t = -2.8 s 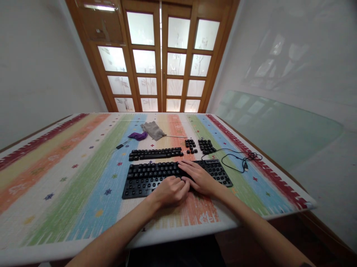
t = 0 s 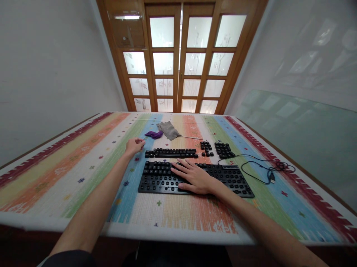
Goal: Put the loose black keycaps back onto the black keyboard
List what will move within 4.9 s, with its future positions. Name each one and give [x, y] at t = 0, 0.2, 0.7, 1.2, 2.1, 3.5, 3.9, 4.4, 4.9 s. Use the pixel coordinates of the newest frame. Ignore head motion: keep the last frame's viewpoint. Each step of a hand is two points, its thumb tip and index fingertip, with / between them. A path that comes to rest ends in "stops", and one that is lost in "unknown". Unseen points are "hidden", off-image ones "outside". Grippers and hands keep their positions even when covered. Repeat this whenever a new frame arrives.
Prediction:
wide black keycap: [144, 141] [144, 142] [144, 166] [146, 174] [146, 176] hidden hidden hidden hidden
small black keycap: [155, 149] [155, 149] [155, 149] [155, 149] [155, 149] [154, 149] [154, 146] [150, 172] [151, 176]
left hand: [147, 140]/[145, 142] [148, 142]/[144, 145] [146, 168]/[145, 164] [146, 175]/[144, 174] [145, 175]/[145, 178] [142, 176]/[145, 176] [142, 176]/[145, 176] [145, 178]/[148, 176] [148, 179]/[151, 177]
right hand: [178, 188]/[171, 170] [178, 188]/[170, 170] [177, 181]/[170, 171] [153, 180]/[152, 179] [150, 181]/[152, 184] [155, 149]/[153, 150] [155, 147]/[152, 147] [153, 174]/[149, 171] [153, 179]/[149, 178]

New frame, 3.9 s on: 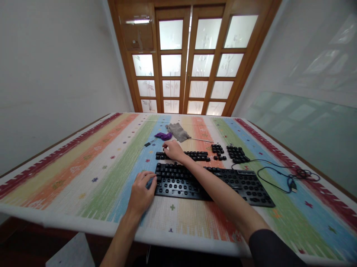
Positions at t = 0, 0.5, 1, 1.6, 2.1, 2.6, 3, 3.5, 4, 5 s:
small black keycap: [165, 148] [164, 174] [164, 178] [163, 178] hidden hidden hidden hidden hidden hidden
small black keycap: [169, 151] [169, 151] [169, 151] [169, 151] [169, 151] [169, 151] [169, 151] [169, 151] [168, 149] [169, 180]
left hand: [154, 178]/[157, 178] [158, 180]/[161, 178] [160, 182]/[164, 179] [161, 181]/[164, 179] [160, 182]/[163, 183] [161, 186]/[164, 184] [166, 186]/[168, 171] [168, 187]/[169, 173] [166, 186]/[167, 170] [165, 185]/[166, 170]
right hand: [166, 149]/[162, 148] [165, 176]/[162, 173] [165, 181]/[162, 180] [165, 181]/[164, 182] [163, 183]/[163, 185] [163, 185]/[163, 186] [167, 166]/[167, 167] [169, 150]/[168, 152] [168, 149]/[167, 149] [168, 181]/[168, 183]

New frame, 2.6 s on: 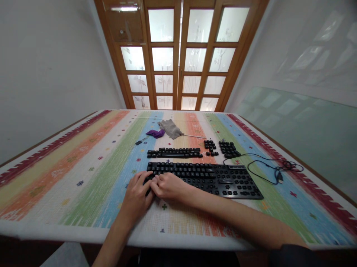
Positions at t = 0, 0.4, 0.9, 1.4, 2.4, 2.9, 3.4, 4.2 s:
small black keycap: [161, 149] [161, 149] [161, 149] [160, 147] [160, 180] [159, 178] hidden hidden
left hand: [152, 186]/[156, 184] [157, 186]/[160, 170] [160, 187]/[161, 172] [158, 185]/[158, 169] [156, 184]/[157, 169] [157, 185]/[161, 176] [157, 185]/[161, 176] [160, 187]/[163, 173]
right hand: [155, 185]/[155, 185] [158, 165]/[159, 166] [161, 148]/[160, 150] [160, 147]/[159, 147] [160, 180]/[160, 183] [160, 181]/[160, 184] [159, 182]/[159, 183] [164, 182]/[161, 183]

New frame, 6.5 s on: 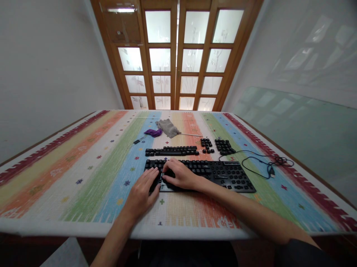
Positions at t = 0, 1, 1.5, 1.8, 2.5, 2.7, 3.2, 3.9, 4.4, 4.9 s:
small black keycap: [165, 148] [165, 148] [165, 148] [165, 148] [166, 147] [164, 147] [163, 146] [166, 161] [165, 174] [166, 175]
right hand: [164, 177]/[165, 174] [164, 176]/[166, 181] [160, 180]/[159, 180] [161, 181]/[161, 182] [166, 148]/[164, 150] [164, 148]/[163, 149] [165, 147]/[163, 146] [169, 163]/[167, 161] [168, 176]/[165, 176] [169, 177]/[166, 177]

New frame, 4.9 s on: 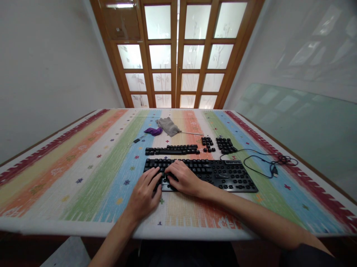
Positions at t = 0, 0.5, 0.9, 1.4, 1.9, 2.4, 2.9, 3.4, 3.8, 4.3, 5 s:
small black keycap: [168, 146] [168, 146] [168, 146] [168, 146] [168, 146] [167, 145] [167, 144] [168, 157] [173, 175] [173, 175] hidden
left hand: [159, 185]/[165, 174] [160, 187]/[168, 177] [160, 187]/[169, 176] [159, 188]/[169, 177] [159, 184]/[161, 169] [149, 177]/[151, 171] [149, 177]/[150, 169] [150, 179]/[151, 172] [154, 182]/[157, 169] [155, 182]/[158, 168] [177, 191]/[174, 171]
right hand: [169, 176]/[166, 176] [168, 175]/[167, 177] [168, 179]/[167, 183] [166, 180]/[166, 183] [171, 147]/[168, 147] [170, 146]/[168, 148] [169, 146]/[167, 147] [169, 158]/[169, 157] [173, 176]/[173, 179] [173, 176]/[171, 179] [174, 181]/[171, 178]

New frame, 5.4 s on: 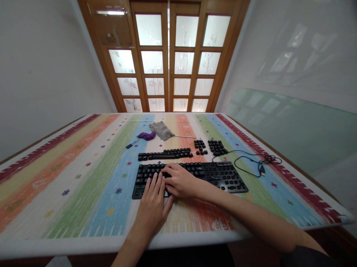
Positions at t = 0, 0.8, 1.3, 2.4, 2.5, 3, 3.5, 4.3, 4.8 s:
small black keycap: [165, 151] [165, 149] [164, 149] [169, 180] [170, 179] [168, 178] hidden hidden hidden
right hand: [166, 185]/[164, 185] [166, 150]/[165, 151] [166, 150]/[165, 152] [173, 182]/[171, 179] [173, 182]/[171, 180] [171, 180]/[169, 178] [169, 186]/[165, 184] [172, 164]/[170, 165] [170, 150]/[168, 152]

